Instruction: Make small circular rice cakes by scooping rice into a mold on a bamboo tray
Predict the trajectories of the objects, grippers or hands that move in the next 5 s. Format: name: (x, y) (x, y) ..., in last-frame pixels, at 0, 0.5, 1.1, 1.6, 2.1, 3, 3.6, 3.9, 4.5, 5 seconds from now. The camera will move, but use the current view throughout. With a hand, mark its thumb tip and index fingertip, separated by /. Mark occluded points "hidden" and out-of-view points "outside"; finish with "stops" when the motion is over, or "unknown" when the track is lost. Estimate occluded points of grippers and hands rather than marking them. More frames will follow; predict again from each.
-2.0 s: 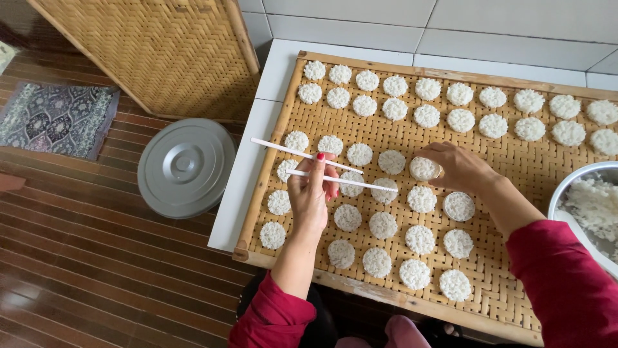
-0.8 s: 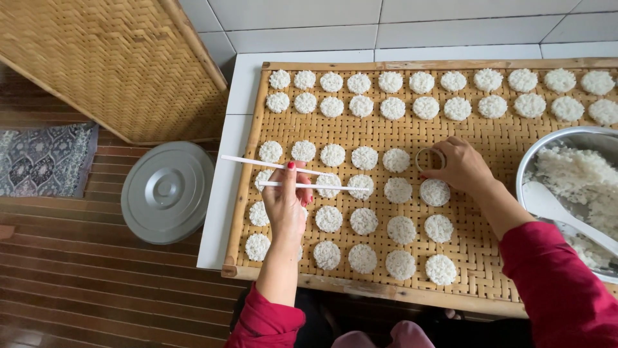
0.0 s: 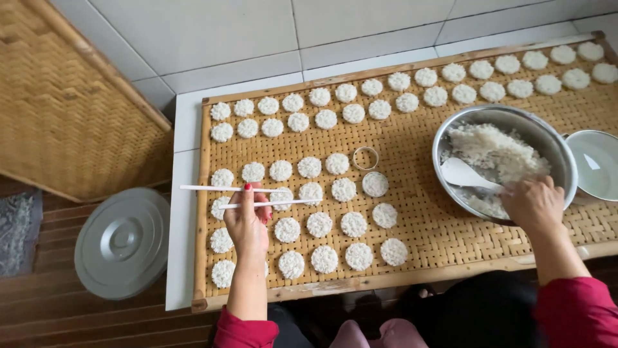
white chopstick: (235, 189) (248, 199) (253, 199) (255, 200) (255, 200) (257, 201) stops
white chopstick: (270, 203) (281, 213) (284, 215) (286, 216) (286, 216) (288, 217) stops
white plastic rice paddle: (480, 181) (504, 142) (487, 159) (502, 179) (478, 167) (473, 176) (491, 166) (500, 189) (477, 180) (481, 182)
left hand: (249, 187)/(260, 185) (261, 198)/(271, 196) (266, 199)/(276, 198) (269, 200)/(278, 199) (268, 200)/(278, 199) (271, 201)/(280, 199) stops
right hand: (508, 187)/(516, 201) (529, 158)/(523, 138) (509, 162)/(497, 159) (516, 192)/(520, 210) (492, 167)/(480, 167) (489, 183)/(478, 170) (508, 162)/(494, 167) (526, 195)/(518, 195) (490, 188)/(484, 180) (497, 195)/(494, 187)

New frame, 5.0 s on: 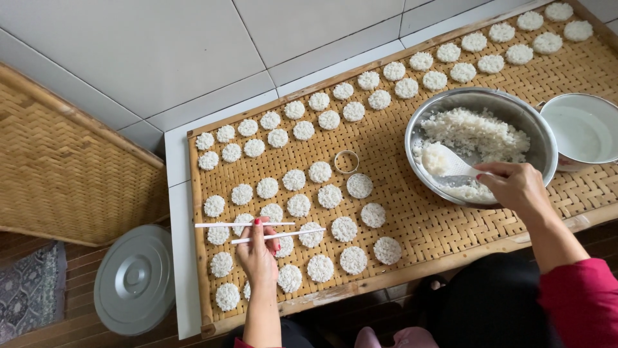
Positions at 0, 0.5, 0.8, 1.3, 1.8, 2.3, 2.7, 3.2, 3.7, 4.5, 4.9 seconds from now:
white chopstick: (244, 224) (243, 224) (243, 224) (243, 226) (274, 179) (309, 145) (310, 142) (298, 148) (297, 149) (389, 138) (374, 152)
white chopstick: (277, 235) (277, 234) (277, 235) (277, 236) (297, 185) (323, 162) (324, 164) (315, 163) (317, 164) (317, 156) (321, 159)
white plastic rice paddle: (463, 168) (469, 180) (473, 181) (430, 153) (374, 159) (368, 155) (363, 153) (369, 156) (454, 174) (449, 177) (449, 177)
left hand: (259, 222)/(268, 219) (257, 221)/(267, 218) (257, 222)/(267, 218) (260, 224)/(269, 219) (290, 173)/(291, 164) (321, 145)/(326, 145) (322, 146)/(327, 146) (310, 147)/(315, 147) (312, 150)/(315, 144) (322, 139)/(325, 138) (320, 145)/(323, 147)
right hand: (482, 178)/(479, 170) (490, 187)/(488, 182) (496, 191)/(497, 188) (456, 160)/(453, 152) (394, 160)/(390, 161) (394, 169)/(385, 160) (392, 168)/(382, 158) (391, 167)/(386, 159) (472, 178)/(475, 169) (394, 134)/(390, 135) (385, 150)/(380, 148)

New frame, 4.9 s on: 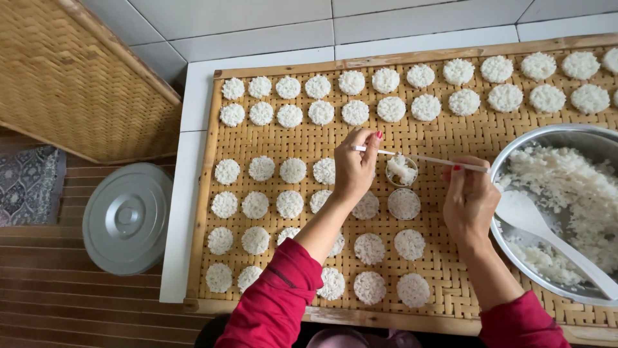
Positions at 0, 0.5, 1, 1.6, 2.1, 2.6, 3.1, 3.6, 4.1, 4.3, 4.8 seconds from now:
white chopstick: (446, 162) (452, 171) (448, 165) (449, 177) (463, 200) (438, 200) (430, 197) (426, 202) (436, 206) (424, 207) (437, 207)
white chopstick: (375, 151) (376, 156) (377, 152) (371, 165) (362, 185) (363, 187) (362, 185) (362, 186) (364, 191) stops
left hand: (380, 133)/(381, 136) (377, 142)/(381, 144) (381, 136)/(381, 140) (378, 151)/(380, 155) (365, 176)/(366, 178) (364, 180)/(364, 181) (364, 179)/(363, 179) (363, 177)/(364, 181) (366, 182)/(368, 187) (369, 184)/(372, 189) (371, 188)/(371, 188)
right hand: (462, 164)/(456, 161) (462, 178)/(461, 168) (452, 170)/(453, 162) (458, 181)/(457, 173) (477, 207)/(476, 201) (444, 202)/(444, 195) (439, 204)/(438, 195) (435, 207)/(428, 203) (440, 211)/(434, 207) (430, 213)/(423, 208) (444, 215)/(438, 209)

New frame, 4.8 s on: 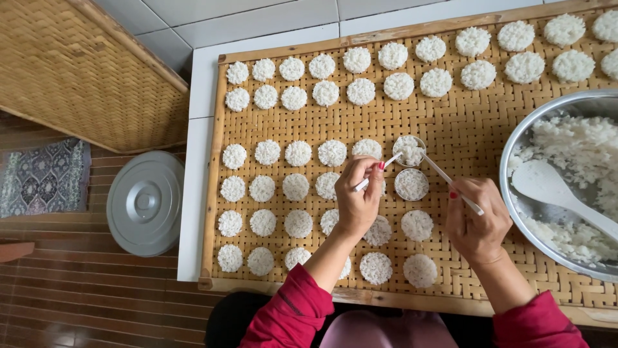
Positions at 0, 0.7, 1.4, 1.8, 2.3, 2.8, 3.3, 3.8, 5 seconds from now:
white chopstick: (452, 183) (447, 177) (444, 171) (431, 167) (440, 177) (436, 184) (448, 184) (442, 180) (447, 177)
right hand: (459, 192)/(453, 184) (453, 184)/(447, 179) (451, 177)/(443, 172) (439, 177)/(428, 169) (447, 190)/(441, 177) (441, 193)/(433, 182) (454, 193)/(447, 185) (448, 190)/(441, 180) (454, 190)/(446, 179)

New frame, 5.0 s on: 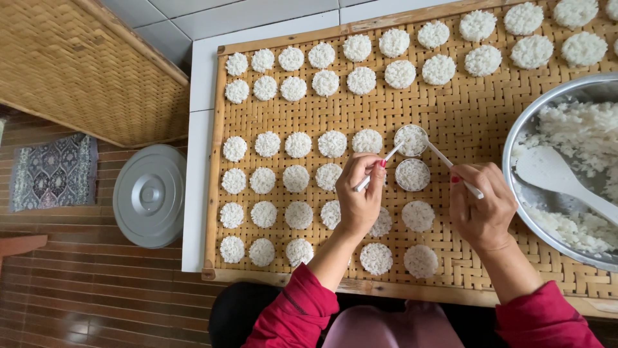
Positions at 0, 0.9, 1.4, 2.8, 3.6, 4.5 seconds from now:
white chopstick: (453, 167) (440, 171) (437, 165) (439, 175) (451, 169) (445, 162)
right hand: (461, 180)/(453, 169) (449, 183)/(440, 171) (446, 179)/(438, 166) (451, 184)/(441, 175) (461, 177)/(453, 169) (452, 175)/(447, 164)

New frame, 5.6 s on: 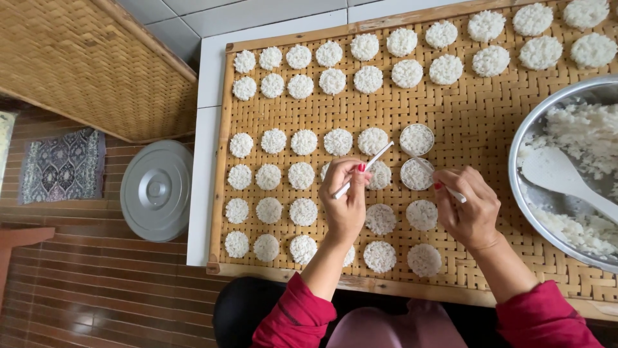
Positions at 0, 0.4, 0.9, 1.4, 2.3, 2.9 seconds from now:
white chopstick: (436, 177) (443, 175) (480, 182) (444, 170) (424, 153) hidden
white chopstick: (364, 169) (359, 172) (326, 187) (204, 261) (215, 257) (210, 261)
left hand: (361, 165)/(366, 165) (356, 167)/(362, 168) (303, 177)/(317, 177) (169, 235)/(179, 235) (177, 235)/(187, 232) (175, 237)/(180, 240)
right hand: (442, 180)/(432, 178) (448, 178)/(437, 174) (488, 181)/(482, 180) (425, 181)/(443, 173) (406, 182)/(428, 155) (419, 196)/(445, 161)

